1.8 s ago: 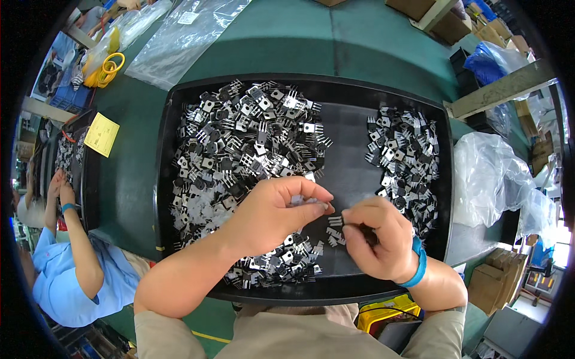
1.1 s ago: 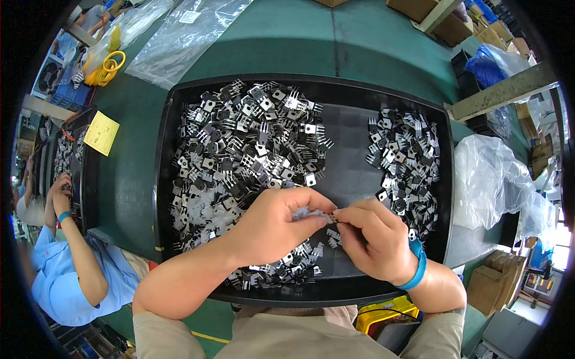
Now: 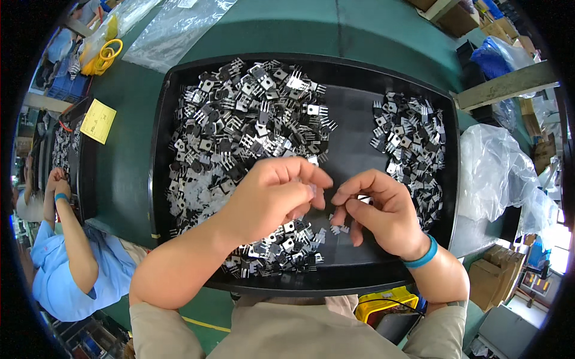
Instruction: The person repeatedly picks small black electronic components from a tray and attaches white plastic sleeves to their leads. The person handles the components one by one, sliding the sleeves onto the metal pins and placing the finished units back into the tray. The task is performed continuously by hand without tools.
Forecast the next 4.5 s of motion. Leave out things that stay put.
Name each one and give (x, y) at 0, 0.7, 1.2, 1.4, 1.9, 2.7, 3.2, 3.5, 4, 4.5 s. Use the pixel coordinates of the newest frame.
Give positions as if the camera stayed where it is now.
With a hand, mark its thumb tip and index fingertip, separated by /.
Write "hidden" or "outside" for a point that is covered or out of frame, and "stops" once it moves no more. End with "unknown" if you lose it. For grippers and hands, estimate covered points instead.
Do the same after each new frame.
bunch of white plastic sleeves: (304, 184) (305, 179) (303, 199) (303, 201) (300, 197) (301, 177) (306, 180) (307, 197) (309, 201) (308, 205)
black three-pin component: hidden (314, 259) (345, 203) (340, 204) (347, 206) hidden hidden hidden hidden hidden
black three-pin component: hidden hidden hidden hidden hidden hidden (319, 259) (354, 208) (350, 211) (347, 212)
left hand: (313, 192)/(327, 186) (324, 190)/(334, 176) (327, 209)/(332, 203) (326, 212)/(333, 204) (327, 213)/(328, 210) (321, 182)/(332, 173) (321, 187)/(334, 179) (331, 213)/(339, 190) (331, 220)/(342, 192) (335, 224)/(343, 201)
right hand: (345, 204)/(343, 194) (325, 264)/(317, 254) (359, 213)/(349, 197) (356, 215)/(342, 199) (354, 212)/(353, 198) (324, 266)/(318, 259) (332, 266)/(326, 258) (360, 217)/(362, 201) (361, 220)/(358, 207) (351, 218)/(350, 206)

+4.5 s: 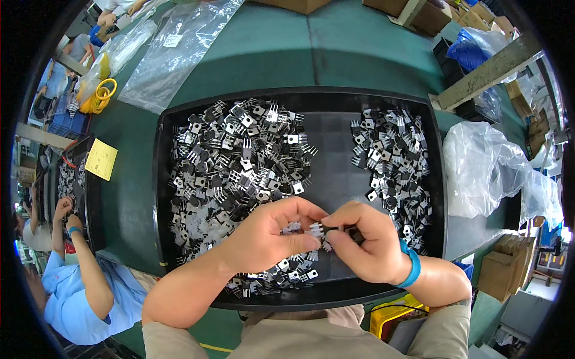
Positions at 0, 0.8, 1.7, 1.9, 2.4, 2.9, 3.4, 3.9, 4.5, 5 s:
bunch of white plastic sleeves: (293, 227) (290, 209) (284, 212) (286, 219) (288, 224) (285, 221) (283, 218) (285, 222) (286, 210) (282, 203)
black three-pin component: (328, 230) (340, 223) hidden hidden hidden hidden hidden hidden hidden hidden
black three-pin component: hidden (305, 275) (322, 251) (330, 221) (321, 227) (330, 223) (334, 220) (327, 227) (339, 225) hidden
left hand: (319, 242)/(325, 220) (298, 213)/(308, 207) (310, 222)/(311, 216) (313, 229)/(311, 225) (311, 233)/(312, 229) (312, 230)/(314, 231) (309, 225)/(312, 223) (311, 231)/(313, 231) (297, 212)/(307, 206) (306, 209)/(312, 197)
right hand: (333, 235)/(329, 224) (325, 235)/(327, 234) (332, 256)/(323, 246) (345, 231)/(333, 219) (339, 237)/(322, 228) (340, 230)/(335, 220) (342, 231)/(342, 217) (335, 233)/(329, 222) (322, 235)/(322, 228) (313, 282)/(315, 270)

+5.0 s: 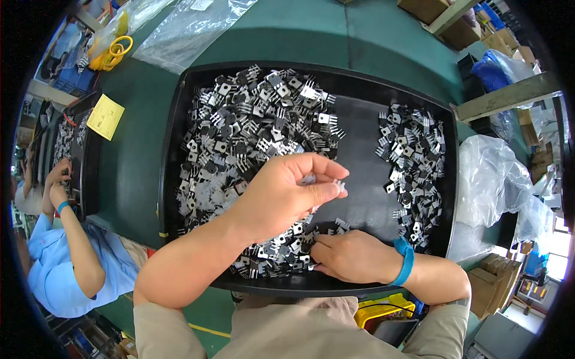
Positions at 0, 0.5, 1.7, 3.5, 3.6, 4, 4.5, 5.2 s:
bunch of white plastic sleeves: (312, 180) hidden hidden (309, 207) (309, 209) hidden hidden (314, 206)
black three-pin component: (314, 265) (367, 206) (355, 210) hidden hidden hidden hidden hidden
black three-pin component: hidden (321, 265) (321, 265) (312, 256) (315, 254) (356, 208) (350, 210) (345, 213)
left hand: (337, 189)/(343, 178) (335, 191)/(339, 193) (340, 208)/(340, 213) (327, 186)/(342, 187) (330, 186)/(343, 188) (340, 215)/(346, 213) (341, 219)/(342, 219) (336, 218)/(334, 216)
right hand: (322, 268)/(326, 256) (363, 215)/(366, 198) (356, 218)/(357, 207) (337, 262)/(324, 251) (341, 257)/(329, 244) (372, 210)/(371, 196) (363, 211)/(362, 199) (354, 212)/(352, 202)

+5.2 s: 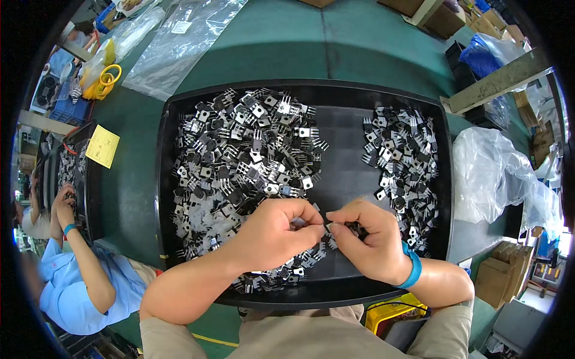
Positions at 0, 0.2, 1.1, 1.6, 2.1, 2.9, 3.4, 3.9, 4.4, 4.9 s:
black three-pin component: hidden hidden hidden (306, 273) (333, 222) (333, 225) (341, 220) (335, 226) hidden hidden
left hand: (321, 233)/(320, 230) (319, 229)/(318, 228) (309, 195)/(320, 189) (318, 210)/(326, 209) (322, 234)/(325, 227) (320, 236)/(325, 228) (322, 228)/(323, 224) (321, 236)/(322, 234) (296, 203)/(315, 191) (314, 203)/(325, 201)
right hand: (338, 226)/(335, 216) (337, 223)/(334, 213) (308, 283)/(300, 277) (316, 275)/(313, 267) (344, 229)/(340, 217) (343, 231)/(337, 221) (350, 225)/(345, 214) (338, 231)/(338, 219) (329, 238)/(325, 233) (310, 267)/(308, 259)

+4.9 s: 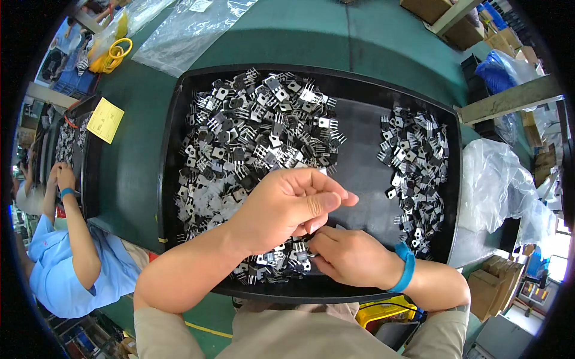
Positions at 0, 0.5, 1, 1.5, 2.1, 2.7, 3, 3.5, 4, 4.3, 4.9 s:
bunch of white plastic sleeves: (306, 214) (308, 215) (309, 217) hidden hidden hidden (302, 221) (306, 200) (304, 209) stops
black three-pin component: hidden (356, 222) (349, 218) (355, 218) (348, 216) (424, 181) (423, 250) hidden hidden hidden hidden
left hand: (334, 194)/(344, 193) (337, 213)/(340, 206) (336, 227)/(337, 222) (337, 224)/(335, 223) (336, 223)/(335, 223) (318, 202)/(331, 203) (312, 213)/(336, 201) (319, 172)/(330, 176) (329, 179)/(339, 189) (333, 189)/(340, 199) (322, 176)/(334, 197)
right hand: (317, 261)/(317, 252) (364, 228)/(361, 216) (359, 225)/(356, 212) (359, 222)/(358, 211) (349, 222)/(346, 212) (425, 192)/(422, 181) (426, 255)/(422, 244) (383, 254)/(381, 237) (343, 249)/(341, 243) (344, 244)/(342, 241) (331, 225)/(332, 209)

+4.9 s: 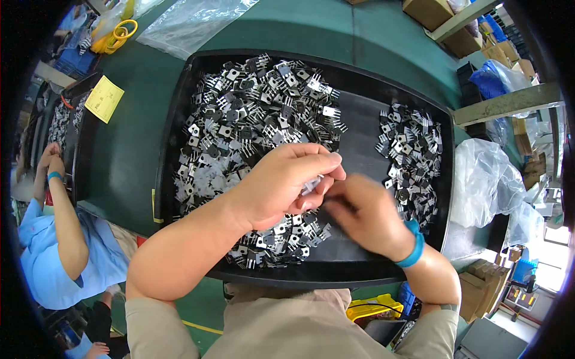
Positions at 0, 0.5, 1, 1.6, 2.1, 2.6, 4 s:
bunch of white plastic sleeves: (311, 186) (317, 186) (325, 176) hidden hidden hidden hidden
black three-pin component: hidden (321, 222) (369, 189) (360, 196) (360, 196) (342, 190) hidden
left hand: (330, 156)/(340, 178) (332, 164)/(348, 167) (335, 181)/(345, 177) (336, 175)/(339, 183) (338, 178)/(340, 188) (328, 190)/(327, 193) (333, 166)/(343, 161)
right hand: (333, 209)/(335, 192) (324, 230)/(322, 216) (370, 194)/(375, 179) (356, 203)/(366, 192) (356, 202)/(367, 191) (350, 199)/(354, 187) (330, 226)/(334, 213)

